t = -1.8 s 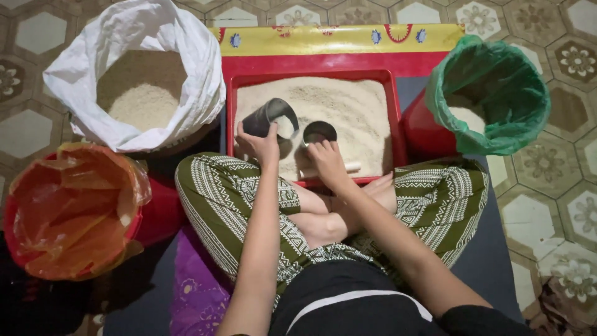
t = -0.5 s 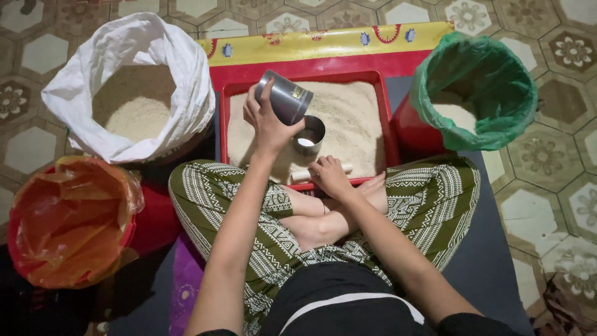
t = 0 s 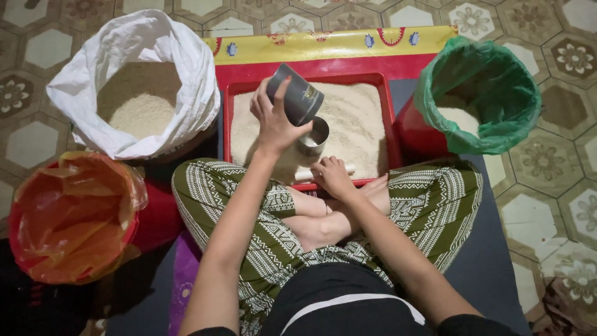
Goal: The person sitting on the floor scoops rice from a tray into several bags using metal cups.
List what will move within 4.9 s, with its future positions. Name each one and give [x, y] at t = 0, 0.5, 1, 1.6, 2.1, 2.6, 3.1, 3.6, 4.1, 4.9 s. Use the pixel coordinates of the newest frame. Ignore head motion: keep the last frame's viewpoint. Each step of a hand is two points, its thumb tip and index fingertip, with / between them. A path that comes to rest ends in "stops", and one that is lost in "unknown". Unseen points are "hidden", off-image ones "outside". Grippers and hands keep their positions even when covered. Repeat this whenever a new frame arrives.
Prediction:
large dark grey metal cup: [295, 95] [265, 104] [264, 131] [265, 131] [266, 129] [265, 131] [267, 131] [266, 130] [267, 130] [275, 132]
small shiny steel cup: [313, 136] [313, 136] [313, 136] [313, 136] [335, 125] [488, 79] [482, 82] [469, 82] [469, 82] [359, 97]
white leveling tube: [325, 173] [319, 163] [323, 119] [336, 166] [334, 171] stops
left hand: [311, 122]/[289, 79] [287, 122]/[246, 90] [288, 142]/[252, 114] [289, 143]/[254, 115] [289, 142]/[256, 116] [288, 142]/[254, 117] [290, 142]/[255, 117] [290, 142]/[257, 118] [291, 141]/[257, 117] [297, 147]/[268, 118]
right hand: [315, 180]/[313, 170] [313, 171]/[313, 161] [312, 121]/[313, 114] [315, 164]/[315, 157] [327, 142]/[328, 139] [512, 99]/[499, 81] [513, 94]/[500, 81] [504, 89]/[496, 78] [502, 87]/[494, 77] [355, 101]/[361, 104]

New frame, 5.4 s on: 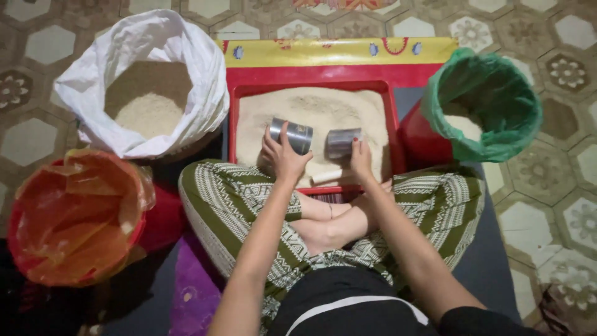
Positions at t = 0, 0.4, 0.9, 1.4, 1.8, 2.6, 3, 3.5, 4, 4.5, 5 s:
large dark grey metal cup: [291, 135] [292, 138] [279, 130] [281, 124] [296, 121] [279, 121] [273, 132] stops
small shiny steel cup: [343, 143] [333, 144] [328, 152] [322, 148] [322, 148] [322, 148] [322, 148] [322, 148] [322, 148] [349, 130] [517, 86]
white leveling tube: [334, 175] [334, 175] [334, 175] [334, 175] [348, 176] [348, 171] [347, 136] [341, 161] [344, 172] stops
left hand: [313, 153]/[287, 122] [312, 152]/[283, 123] [276, 131]/[246, 131] [294, 127]/[254, 120] [318, 140]/[287, 118] [306, 134]/[271, 117] [297, 143]/[265, 120] stops
right hand: [353, 138]/[354, 138] [345, 142]/[339, 146] [314, 171]/[319, 169] [329, 171]/[327, 160] [343, 180]/[345, 173] [349, 176]/[345, 167] [347, 147]/[345, 131] [347, 170]/[339, 155] [328, 167]/[322, 152] [346, 154]/[345, 149] [530, 109]/[517, 97]

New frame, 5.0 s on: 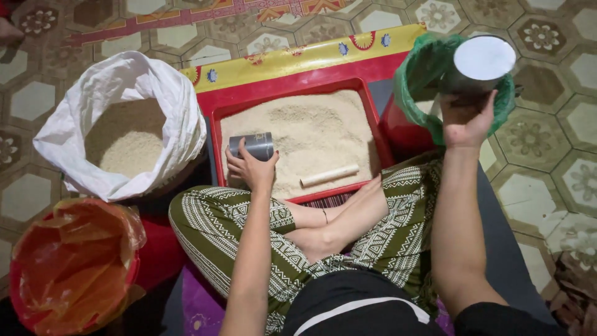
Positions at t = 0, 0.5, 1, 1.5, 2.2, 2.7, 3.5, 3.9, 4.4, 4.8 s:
large dark grey metal cup: [252, 147] [252, 146] [251, 147] [261, 147] [246, 140] [266, 125] [246, 133] [253, 148] stops
small shiny steel cup: [478, 68] [322, 111] [320, 135] [304, 152] [292, 151] [296, 155] [296, 155] [296, 155] [296, 155] [311, 153]
white leveling tube: [329, 175] [329, 175] [329, 175] [329, 175] [329, 175] [329, 175] [324, 161] [311, 133] [324, 176] [323, 171]
left hand: [278, 153]/[244, 139] [279, 152]/[245, 137] [281, 155]/[242, 137] [287, 158]/[257, 129] [252, 145]/[214, 145] [286, 142]/[260, 112] [267, 147]/[237, 119] [277, 159]/[248, 134] stops
right hand: [494, 89]/[481, 79] [329, 105]/[333, 107] [317, 141]/[322, 142] [314, 140]/[323, 142] [302, 178]/[294, 162] [330, 186]/[326, 172] [323, 170]/[320, 161] [308, 138]/[305, 133] [322, 182]/[318, 174] [321, 163]/[316, 160]

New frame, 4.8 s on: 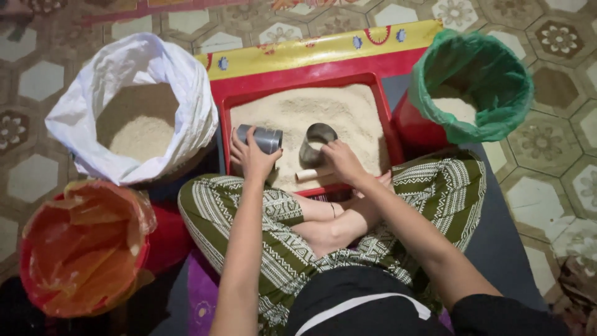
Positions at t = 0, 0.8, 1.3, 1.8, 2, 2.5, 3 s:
small shiny steel cup: [317, 145] [468, 49] [334, 133] [341, 128] stops
left hand: [283, 150]/[255, 127] [332, 193]/[329, 190] [326, 189]/[327, 184] [344, 174]/[343, 175] [339, 172]/[340, 171] [300, 146]/[315, 118] [315, 126]/[315, 114]
right hand: [327, 156]/[321, 153] [482, 74]/[472, 67] [331, 147]/[331, 146] [363, 165]/[364, 150] [368, 168]/[369, 152] [327, 136]/[324, 120] [328, 156]/[319, 118]

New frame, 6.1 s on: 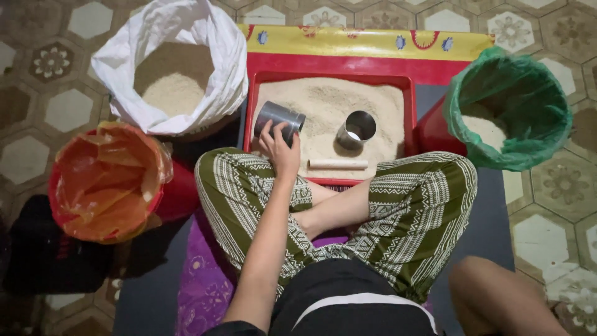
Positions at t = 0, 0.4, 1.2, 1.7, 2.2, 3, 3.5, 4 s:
small shiny steel cup: [356, 130] [356, 130] [356, 130] [356, 130] [356, 130] [359, 116] [366, 113] [355, 115]

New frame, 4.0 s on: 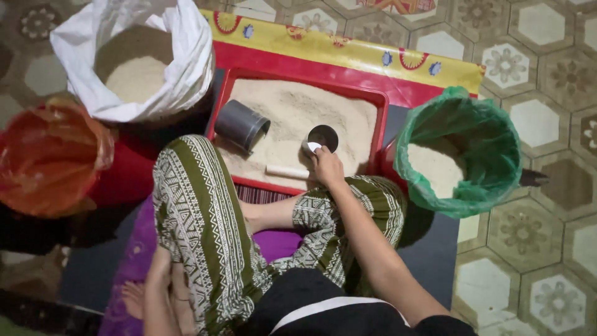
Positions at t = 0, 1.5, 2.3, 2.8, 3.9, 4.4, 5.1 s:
large dark grey metal cup: [243, 125] [252, 134] [235, 125] [229, 119] [234, 128] stops
small shiny steel cup: [320, 142] [286, 154] [272, 152] [279, 153] [279, 153] [295, 148] [385, 143]
white leveling tube: [290, 173] [290, 173] [290, 173] [277, 182] [286, 161] [269, 178] [269, 178]
left hand: [160, 254]/[177, 248] [270, 155]/[249, 120] [257, 151]/[222, 116] [252, 142]/[214, 110] [255, 146]/[233, 119] stops
right hand: [314, 158]/[317, 155] [299, 158]/[305, 157] [284, 171]/[281, 159] [276, 184]/[278, 174] [289, 167]/[285, 154] [304, 166]/[300, 159] [420, 169]/[416, 161]

